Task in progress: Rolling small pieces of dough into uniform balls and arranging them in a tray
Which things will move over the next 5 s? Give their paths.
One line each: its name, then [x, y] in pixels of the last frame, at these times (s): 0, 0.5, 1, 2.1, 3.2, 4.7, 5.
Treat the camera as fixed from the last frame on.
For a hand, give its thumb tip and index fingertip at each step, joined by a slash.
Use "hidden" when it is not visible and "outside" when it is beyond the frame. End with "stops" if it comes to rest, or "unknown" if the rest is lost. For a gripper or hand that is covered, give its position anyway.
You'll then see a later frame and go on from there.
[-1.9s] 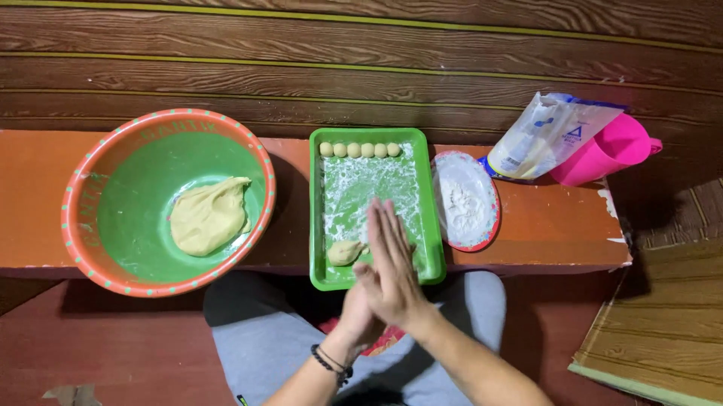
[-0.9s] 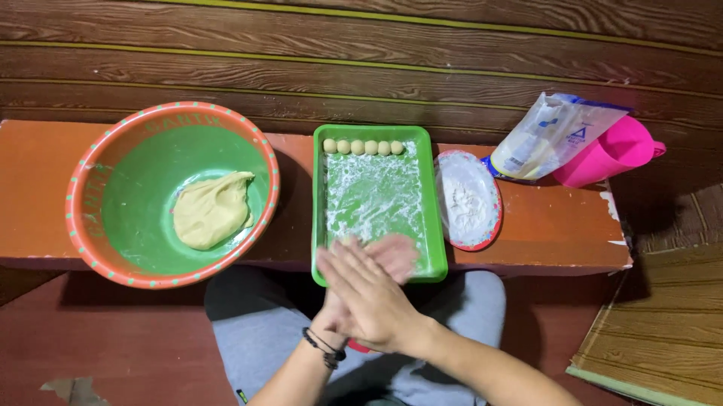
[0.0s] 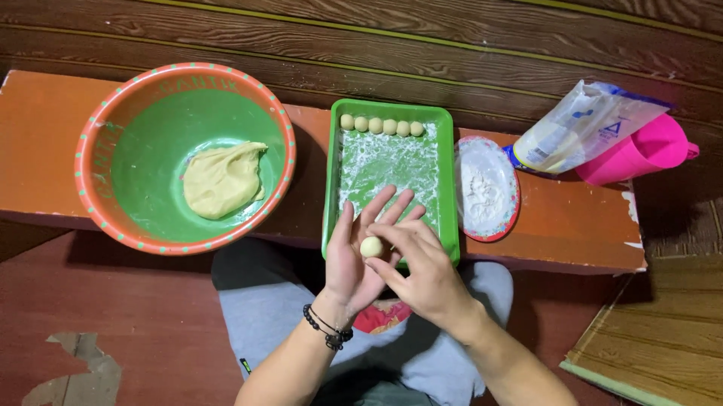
left hand: [348, 202]/[394, 187] [351, 197]/[392, 181] [356, 200]/[394, 179] [353, 204]/[398, 180] [341, 201]/[383, 178] [363, 204]/[416, 192] [361, 205]/[416, 193]
right hand: [367, 260]/[369, 225] [386, 262]/[395, 210] [381, 252]/[397, 215] [387, 288]/[388, 225] [371, 297]/[402, 233] [374, 273]/[376, 229] [379, 273]/[380, 232]

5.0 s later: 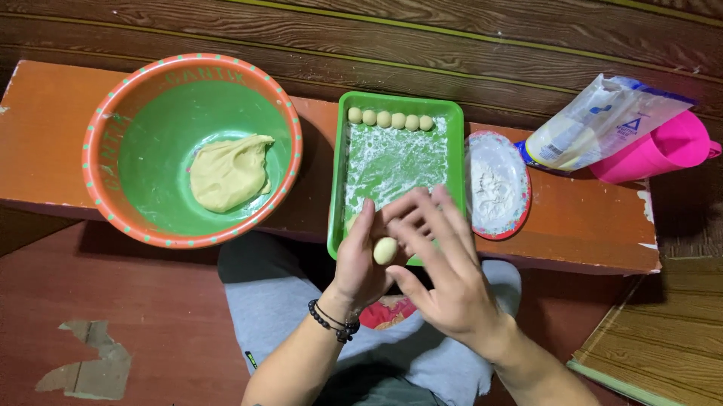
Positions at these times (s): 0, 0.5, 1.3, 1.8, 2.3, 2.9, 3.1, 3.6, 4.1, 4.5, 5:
small round dough ball: [385, 250] [373, 243] [383, 252] [386, 244] [385, 247] [375, 243] [380, 248] [386, 252] [386, 245] [379, 239] [376, 237]
left hand: [369, 201]/[426, 189] [340, 197]/[382, 168] [361, 200]/[410, 178] [348, 205]/[385, 167] [355, 197]/[403, 176] [341, 200]/[378, 172] [346, 202]/[385, 174] [365, 202]/[411, 180] [345, 205]/[385, 169] [357, 198]/[392, 179] [345, 197]/[384, 169]
right hand: [386, 271]/[388, 230] [387, 292]/[397, 229] [395, 287]/[399, 231] [377, 266]/[393, 224] [386, 265]/[385, 222] [375, 285]/[393, 225] [380, 280]/[391, 227] [385, 268]/[389, 226] [377, 260]/[385, 227] [386, 253]/[394, 213] [368, 279]/[382, 225]

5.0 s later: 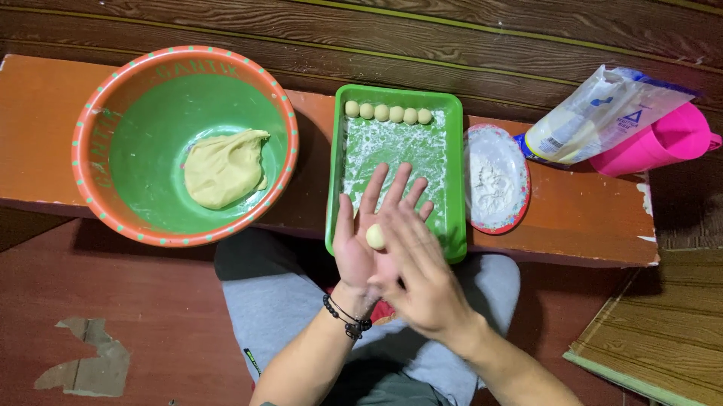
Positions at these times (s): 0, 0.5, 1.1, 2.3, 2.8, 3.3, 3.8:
small round dough ball: [376, 236] [386, 238] [394, 196] [439, 118] stops
small irregular dough lump: hidden hidden hidden [370, 210] [370, 210] [387, 221] [377, 228]
left hand: [343, 195]/[383, 166] [359, 201]/[403, 179] [353, 187]/[363, 170] [349, 201]/[353, 187] [350, 203]/[355, 189] [379, 231]/[381, 207] [370, 227]/[378, 203]
right hand: [368, 278]/[381, 223] [379, 252]/[376, 223] [390, 206]/[389, 189] [434, 127]/[442, 118] [436, 127]/[442, 114] [380, 233]/[384, 215] [380, 230]/[379, 214]

